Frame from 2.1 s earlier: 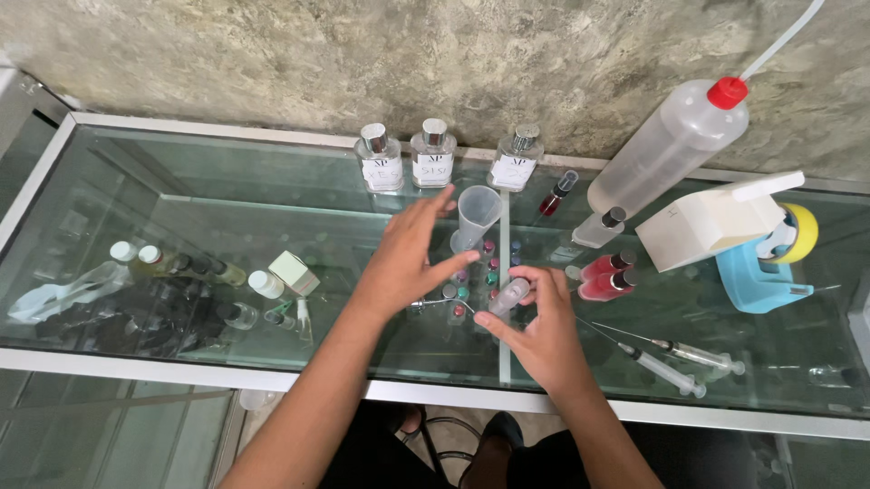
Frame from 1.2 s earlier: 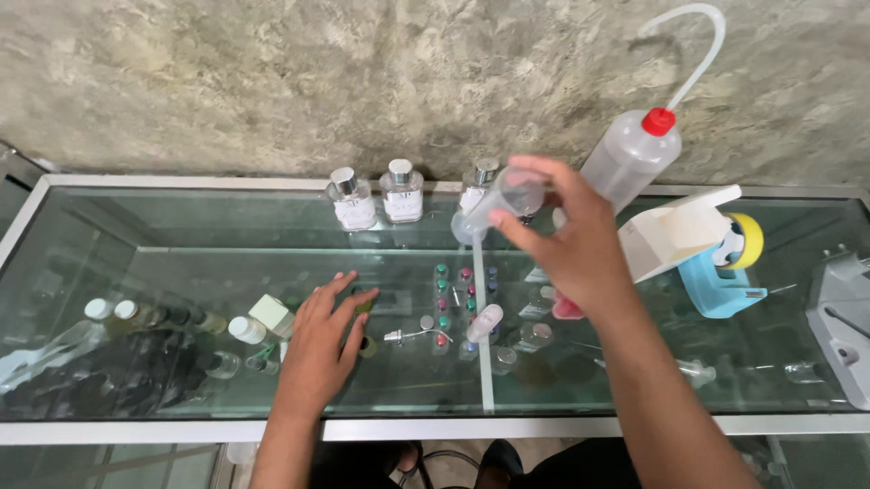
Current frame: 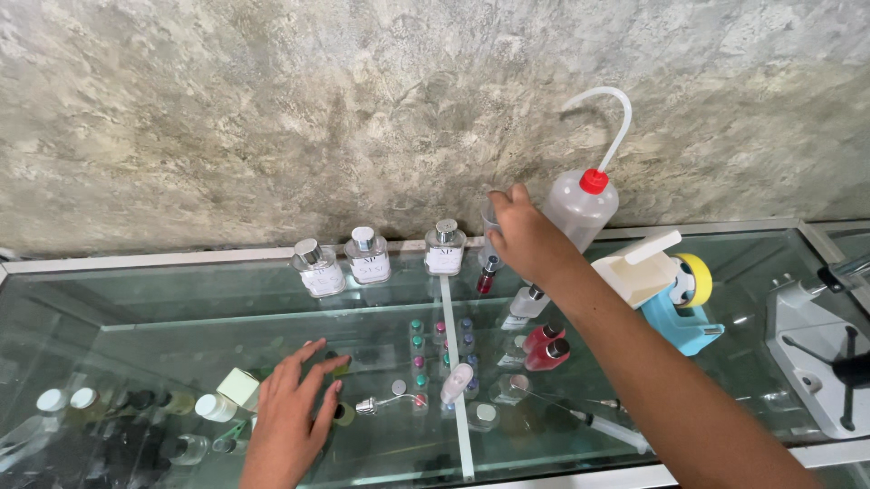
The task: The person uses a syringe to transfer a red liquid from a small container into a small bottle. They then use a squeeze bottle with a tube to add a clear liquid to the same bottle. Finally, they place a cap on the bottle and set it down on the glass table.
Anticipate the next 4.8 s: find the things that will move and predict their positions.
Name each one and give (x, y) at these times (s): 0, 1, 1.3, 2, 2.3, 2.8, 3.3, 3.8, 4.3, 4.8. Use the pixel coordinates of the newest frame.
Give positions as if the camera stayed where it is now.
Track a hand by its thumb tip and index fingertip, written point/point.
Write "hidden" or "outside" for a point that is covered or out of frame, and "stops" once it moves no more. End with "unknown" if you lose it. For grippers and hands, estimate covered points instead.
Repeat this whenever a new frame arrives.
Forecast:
small square clear glass bottle: (457, 382) (457, 382) (453, 385) (388, 353) stops
slim vial of dark red liquid: (485, 281) (485, 281) (485, 281) (485, 281) (485, 281) (481, 293) (484, 278) (472, 285) (484, 277) (525, 316)
black spray cap with clear cover: (492, 264) (492, 264) (492, 264) (492, 264) (491, 272) (490, 287) (499, 278) (488, 282) (518, 273) (568, 309)
pink-red bottle with dark cap: (546, 356) (546, 356) (546, 356) (546, 356) (546, 356) (546, 356) (555, 392) (564, 431) (554, 384) (549, 369)
left hand: (334, 388)/(346, 362) (426, 419)/(409, 366) (401, 408)/(406, 385) (381, 418)/(373, 391) (380, 410)/(367, 372) (367, 395)/(355, 369) (577, 471)/(576, 426) (576, 450)/(566, 408) (565, 391)/(550, 369) (552, 388)/(550, 358)
right hand: (491, 231)/(490, 195) (479, 381)/(448, 347) (459, 398)/(442, 383) (402, 375)/(386, 334) (493, 284)/(478, 255) (486, 294)/(487, 280) (490, 285)/(489, 273) (480, 293)/(478, 278) (507, 283)/(507, 264) (550, 323)/(572, 289)

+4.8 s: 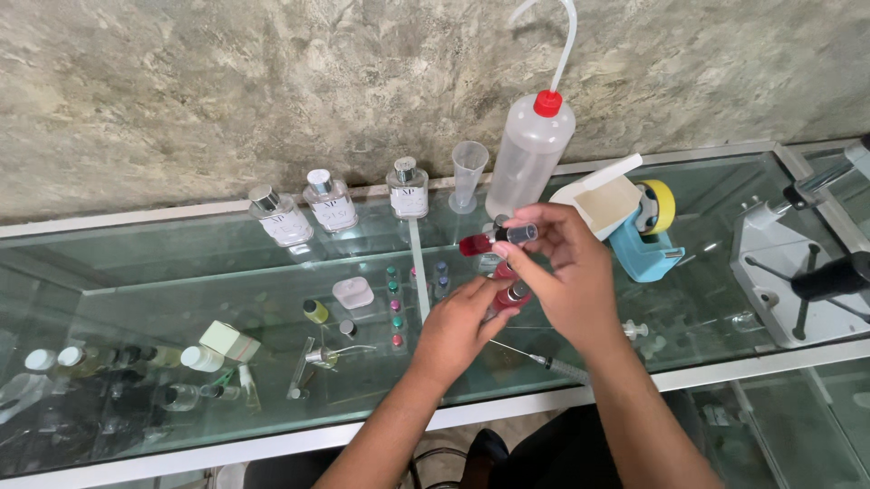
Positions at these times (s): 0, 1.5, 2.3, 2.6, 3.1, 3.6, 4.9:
slim vial of dark red liquid: (477, 244) (407, 325) (391, 343) (403, 340) (394, 359) (407, 341) (438, 332)
black spray cap with clear cover: (517, 234) (430, 290) (402, 293) (413, 297) (423, 236) hidden (426, 251)
left hand: (512, 316)/(511, 288) (418, 333)/(414, 319) (386, 314)/(416, 349) (400, 325)/(425, 353) (392, 344)/(413, 379) (411, 349)/(423, 333) (448, 342)/(447, 320)
right hand: (499, 248)/(520, 213) (400, 287)/(446, 316) (414, 299)/(393, 296) (417, 304)/(403, 282) (430, 236)/(405, 212) (412, 261)/(399, 242) (629, 356)/(633, 330)

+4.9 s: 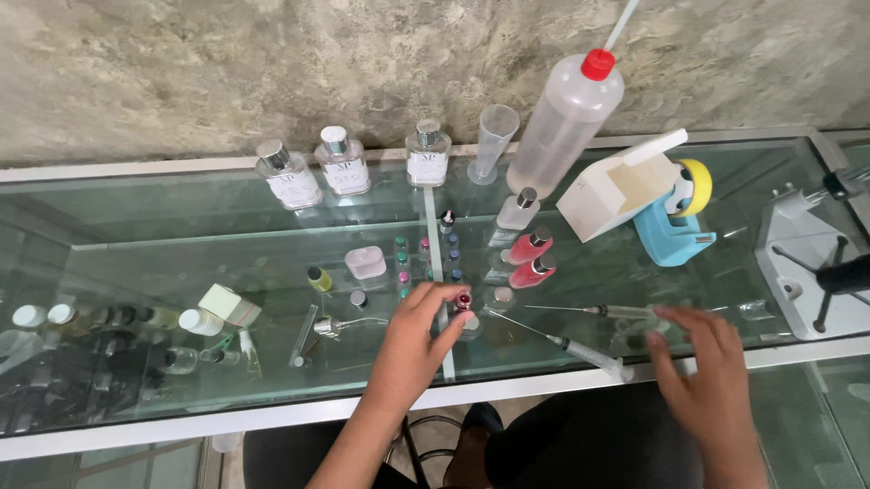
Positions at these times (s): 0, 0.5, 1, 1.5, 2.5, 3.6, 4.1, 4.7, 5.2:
slim vial of dark red liquid: (461, 304) (461, 300) (460, 298) (459, 299) (459, 298) (419, 301) (420, 302) (419, 310) (424, 309)
black spray cap with clear cover: (447, 220) (447, 220) (447, 220) (447, 220) (447, 220) (447, 220) (447, 220) (468, 254) (495, 305)
clear syringe with needle: (636, 314) (689, 320) (671, 243) (529, 236) (485, 249) (466, 326) (452, 332) stops
left hand: (470, 315)/(469, 292) (471, 310)/(471, 286) (469, 310)/(465, 292) (468, 313)/(463, 290) (467, 310)/(463, 290) (428, 313)/(423, 287) (430, 315)/(424, 287) (426, 320)/(427, 293) (431, 321)/(436, 291)
right hand: (653, 338)/(659, 311) (698, 340)/(703, 319) (746, 250)/(706, 213) (562, 215)/(536, 210) (506, 218)/(479, 224) (491, 372)/(454, 362) (474, 300)/(458, 275) (452, 259)/(454, 256) (504, 319)/(498, 298)

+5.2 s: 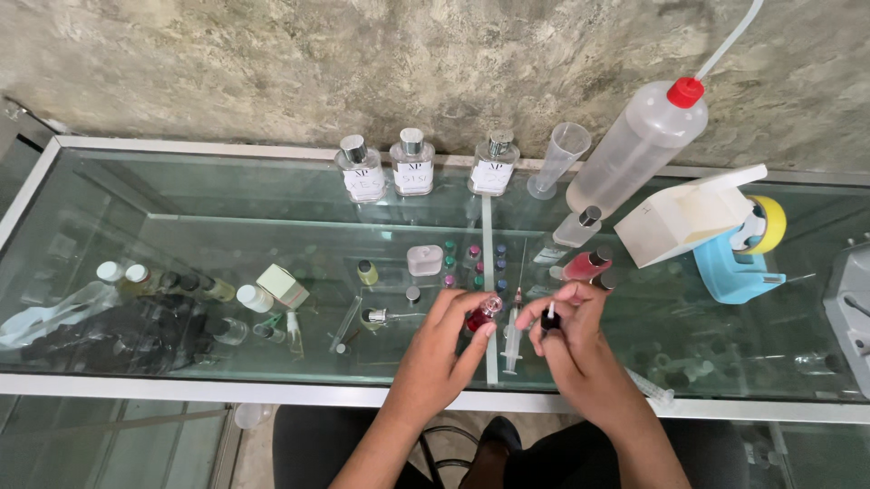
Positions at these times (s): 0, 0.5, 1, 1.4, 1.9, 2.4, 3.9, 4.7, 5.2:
small square clear glass bottle: (426, 261) (426, 261) (426, 261) (426, 261) (426, 261) (426, 261) (426, 261) (422, 259) (432, 232)
slim vial of dark red liquid: (483, 314) (486, 315) (489, 323) (500, 353) (516, 344) (529, 340) (511, 210) stops
black spray cap with clear cover: (551, 319) (544, 313) (520, 311) (519, 313) (536, 311) (557, 318) (523, 176) (526, 189) (526, 189)
clear syringe with needle: (514, 336) (514, 336) (514, 336) (514, 336) (514, 336) (514, 336) (514, 336) (514, 336) (495, 342)
left hand: (490, 325)/(494, 298) (491, 328)/(498, 295) (497, 334)/(507, 305) (498, 348)/(523, 357) (514, 352)/(539, 322) (530, 354)/(543, 324) (403, 255)/(400, 221) (419, 274)/(421, 248) (427, 240)/(430, 220)
right hand: (558, 334)/(555, 313) (526, 338)/(553, 312) (516, 327)/(516, 288) (535, 320)/(513, 275) (541, 325)/(544, 284) (538, 327)/(568, 308) (512, 187)/(520, 179) (529, 197)/(553, 163) (522, 365)/(491, 358)

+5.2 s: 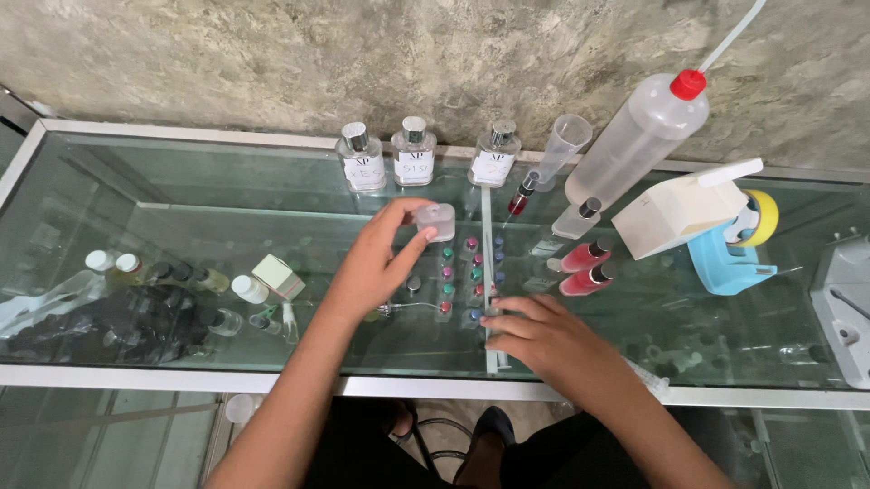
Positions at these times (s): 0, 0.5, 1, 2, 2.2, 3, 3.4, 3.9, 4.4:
small square clear glass bottle: (435, 223) (457, 232) (466, 248) (473, 248) stops
clear syringe with needle: (496, 333) (647, 177) (558, 167) (519, 165) (516, 167) (518, 174) (530, 169) (536, 178) (534, 182)
left hand: (430, 231)/(433, 211) (452, 239)/(458, 222) (465, 259)/(469, 240) (468, 260)/(478, 239) (470, 263)/(478, 241) (472, 265)/(478, 243) stops
right hand: (521, 356)/(491, 349) (690, 174)/(675, 160) (620, 134)/(595, 162) (539, 147)/(522, 152) (535, 149)/(520, 155) (540, 145)/(514, 137) (565, 145)/(525, 126) (600, 146)/(538, 168) (594, 150)/(551, 181)

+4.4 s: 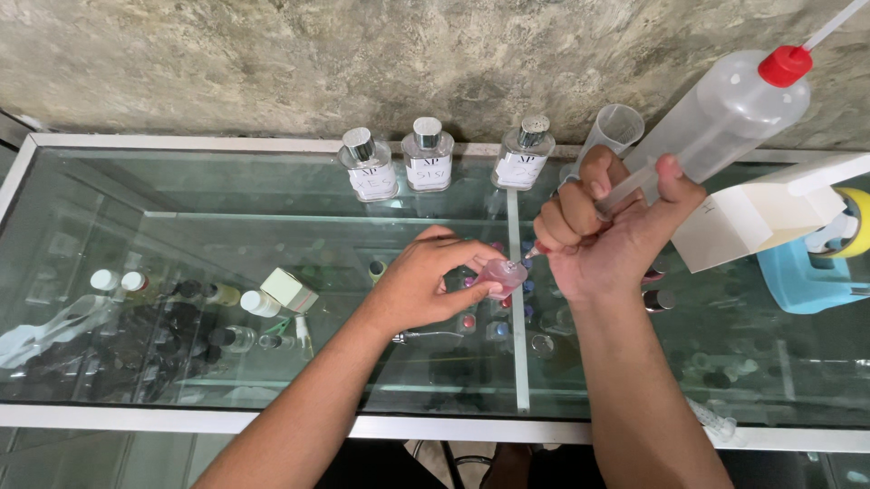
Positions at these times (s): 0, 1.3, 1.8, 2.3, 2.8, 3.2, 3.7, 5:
clear syringe with needle: (585, 215) (541, 197) (565, 189) (578, 205) (579, 215) (579, 217) (574, 217) (565, 193)
right hand: (662, 163)/(601, 201) (570, 164)/(536, 162) (607, 148)/(568, 151) (641, 151)/(584, 204) (661, 151)/(601, 202) (625, 170)/(598, 193) (599, 181)/(592, 181) (601, 148)/(561, 142)

